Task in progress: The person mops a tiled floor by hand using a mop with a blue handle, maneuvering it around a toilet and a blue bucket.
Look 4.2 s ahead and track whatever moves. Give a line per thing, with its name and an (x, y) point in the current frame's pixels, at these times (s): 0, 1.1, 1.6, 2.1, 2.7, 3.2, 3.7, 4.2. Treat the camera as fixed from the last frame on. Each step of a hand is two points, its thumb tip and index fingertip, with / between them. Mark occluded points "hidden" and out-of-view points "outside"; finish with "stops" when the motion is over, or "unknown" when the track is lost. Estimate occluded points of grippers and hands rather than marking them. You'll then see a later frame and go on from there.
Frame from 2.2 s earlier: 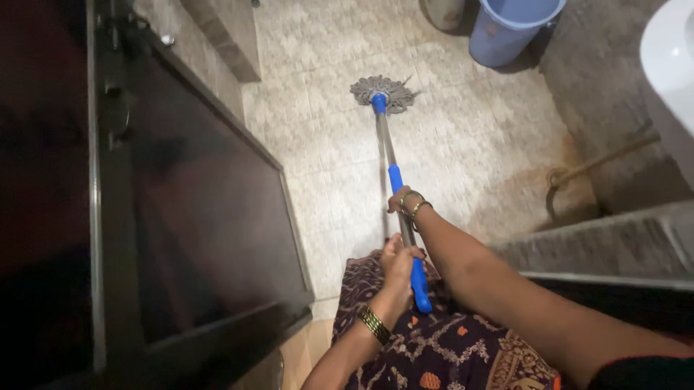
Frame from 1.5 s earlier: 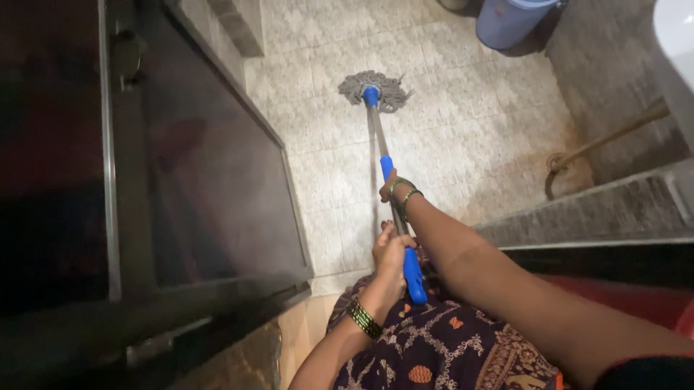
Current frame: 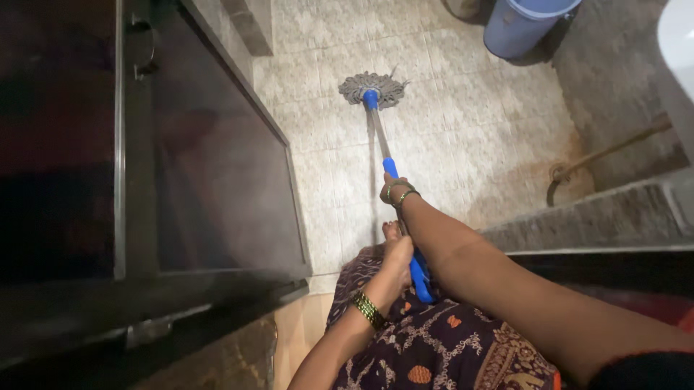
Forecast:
blue-handled string mop: (390, 169) (386, 117) (389, 109) (383, 161) (380, 177) (373, 125) (365, 97) (368, 132)
left hand: (416, 235)/(399, 218) (418, 165)/(399, 160) (420, 166)/(401, 158) (417, 233)/(393, 214) (414, 247)/(393, 229) (409, 188)/(390, 178) (401, 150)/(381, 144) (409, 193)/(385, 183)
right hand: (388, 196)/(388, 177) (390, 152)/(383, 131) (393, 142)/(385, 122) (381, 191)/(378, 175) (385, 207)/(378, 188) (379, 159)/(370, 139) (375, 135)/(364, 115) (378, 170)/(365, 146)

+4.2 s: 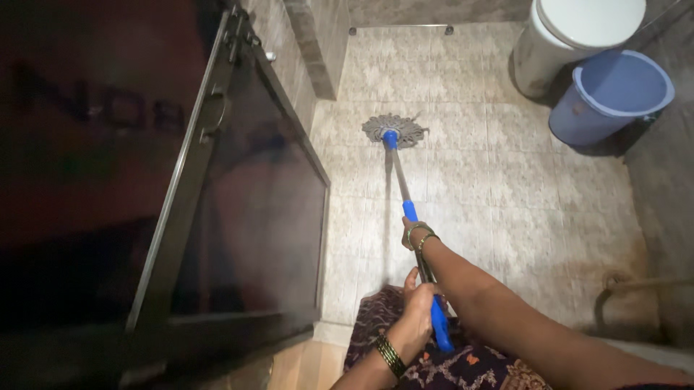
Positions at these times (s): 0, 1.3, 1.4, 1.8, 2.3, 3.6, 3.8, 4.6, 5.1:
blue-handled string mop: (410, 210) (406, 209) (406, 203) (405, 204) (402, 228) (403, 183) (404, 181) (397, 251) (400, 243)
left hand: (440, 289)/(416, 268) (444, 278)/(442, 254) (442, 265)/(440, 245) (436, 274)/(439, 257) (416, 310)/(401, 282) (435, 251)/(419, 234) (439, 250)/(422, 233) (415, 341)/(404, 316) (420, 331)/(407, 305)
right hand: (413, 248)/(405, 219) (414, 242)/(404, 215) (413, 236)/(402, 209) (411, 238)/(401, 211) (401, 267)/(396, 244) (400, 219)/(398, 190) (401, 217)/(400, 187) (390, 278)/(392, 250) (396, 273)/(391, 253)

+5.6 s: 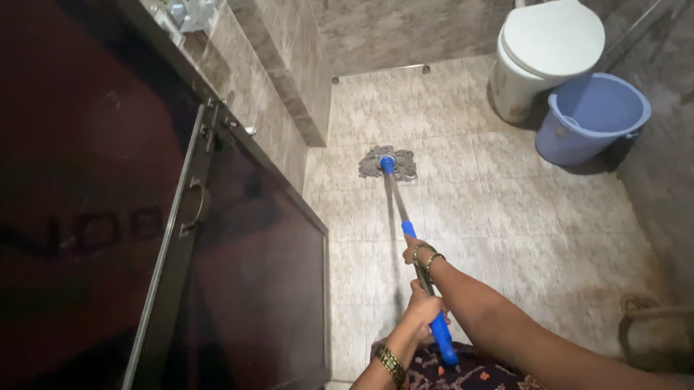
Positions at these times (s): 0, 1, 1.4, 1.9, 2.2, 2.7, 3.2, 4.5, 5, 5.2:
blue-handled string mop: (408, 230) (412, 286) (415, 308) (417, 255) (426, 216) (429, 220) (426, 285) (458, 213) (455, 224) (451, 240)
left hand: (443, 303)/(427, 283) (434, 385)/(417, 353) outside (434, 348)/(407, 310) (444, 296)/(423, 265) (449, 306)/(423, 274) (427, 387)/(404, 345) (474, 294)/(458, 261) (464, 310)/(445, 275) (455, 328)/(439, 291)
right hand: (415, 263)/(405, 259) (401, 312)/(408, 282) (402, 331)/(410, 300) (405, 282)/(411, 256) (415, 243)/(423, 221) (418, 249)/(429, 222) (408, 306)/(420, 288) (444, 242)/(451, 224) (441, 252)/(449, 234) (435, 266)/(443, 246)

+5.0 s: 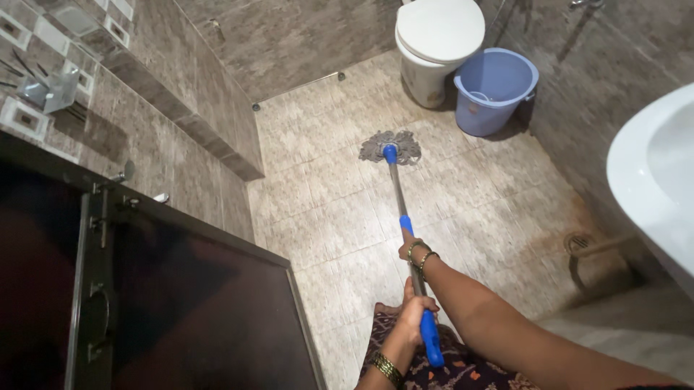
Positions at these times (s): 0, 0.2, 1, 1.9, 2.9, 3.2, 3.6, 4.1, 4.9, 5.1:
blue-handled string mop: (406, 224) (406, 241) (414, 297) (415, 204) (415, 286) (412, 300) (415, 251) (416, 199) (410, 249) (407, 273)
left hand: (433, 306)/(408, 276) (430, 326)/(408, 293) outside/(415, 357) (441, 270)/(417, 247) (445, 386)/(419, 348) outside/(417, 361) (441, 339)/(418, 306) (444, 268)/(423, 247) (439, 332)/(420, 307) (440, 365)/(420, 336)
right hand: (401, 254)/(404, 234) (399, 268)/(401, 247) (408, 315)/(410, 299) (414, 226)/(420, 211) (412, 305)/(423, 278) (409, 314)/(423, 288) (412, 274)/(425, 249) (415, 221)/(424, 204) (407, 283)/(417, 249) (405, 306)/(415, 271)

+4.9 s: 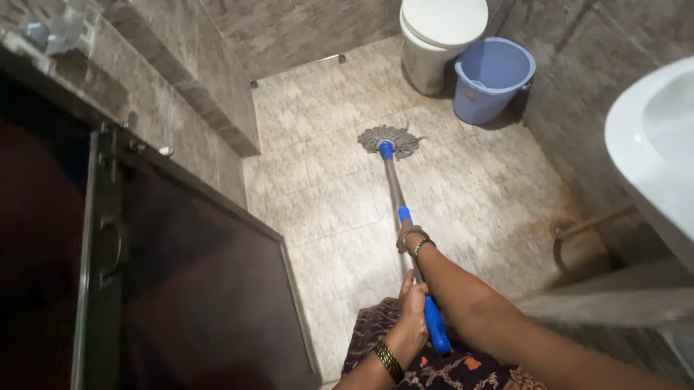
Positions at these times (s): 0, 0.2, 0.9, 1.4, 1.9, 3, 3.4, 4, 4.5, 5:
blue-handled string mop: (404, 216) (401, 238) (393, 242) (391, 187) (388, 184) (379, 250) (375, 212) (362, 176) (351, 152) (342, 138)
left hand: (431, 289)/(412, 270) (431, 318)/(412, 295) (423, 320)/(403, 299) (418, 250)/(401, 236) (413, 251)/(398, 237) (414, 323)/(395, 303) (410, 273)/(391, 259) (394, 230)/(379, 221) (374, 200)/(365, 192) (364, 186)/(356, 181)
right hand: (399, 250)/(410, 219) (397, 272)/(408, 240) (396, 274)/(400, 243) (392, 217)/(396, 192) (390, 213)/(392, 190) (386, 281)/(384, 248) (382, 246)/(378, 217) (370, 205)/(367, 185) (359, 180)/(358, 161) (350, 166)/(349, 149)

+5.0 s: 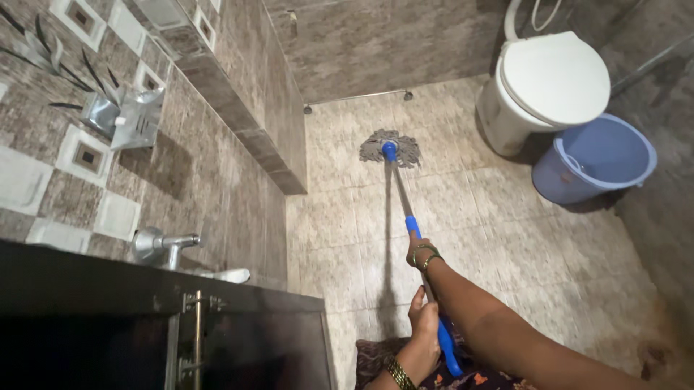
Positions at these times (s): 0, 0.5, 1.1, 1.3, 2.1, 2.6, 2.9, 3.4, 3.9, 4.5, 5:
blue-handled string mop: (412, 225) (411, 194) (410, 195) (406, 210) (389, 267) (385, 232) (381, 202) (375, 189) (377, 215) (378, 234) (374, 201)
left hand: (438, 304)/(424, 285) (437, 263)/(424, 247) (439, 261)/(424, 246) (435, 282)/(420, 267) (427, 345)/(410, 327) (421, 298)/(406, 282) (416, 263)/(402, 251) (410, 249)/(395, 238) (410, 277)/(395, 265) (411, 295)/(400, 280) (406, 262)/(389, 248)
right hand: (414, 256)/(415, 232) (413, 224)/(414, 200) (412, 223)/(411, 198) (409, 240)/(409, 214) (393, 298)/(391, 268) (389, 264)/(386, 233) (386, 235)/(382, 206) (380, 217)/(379, 193) (377, 250)/(377, 218) (388, 267)/(380, 235) (386, 236)/(374, 218)

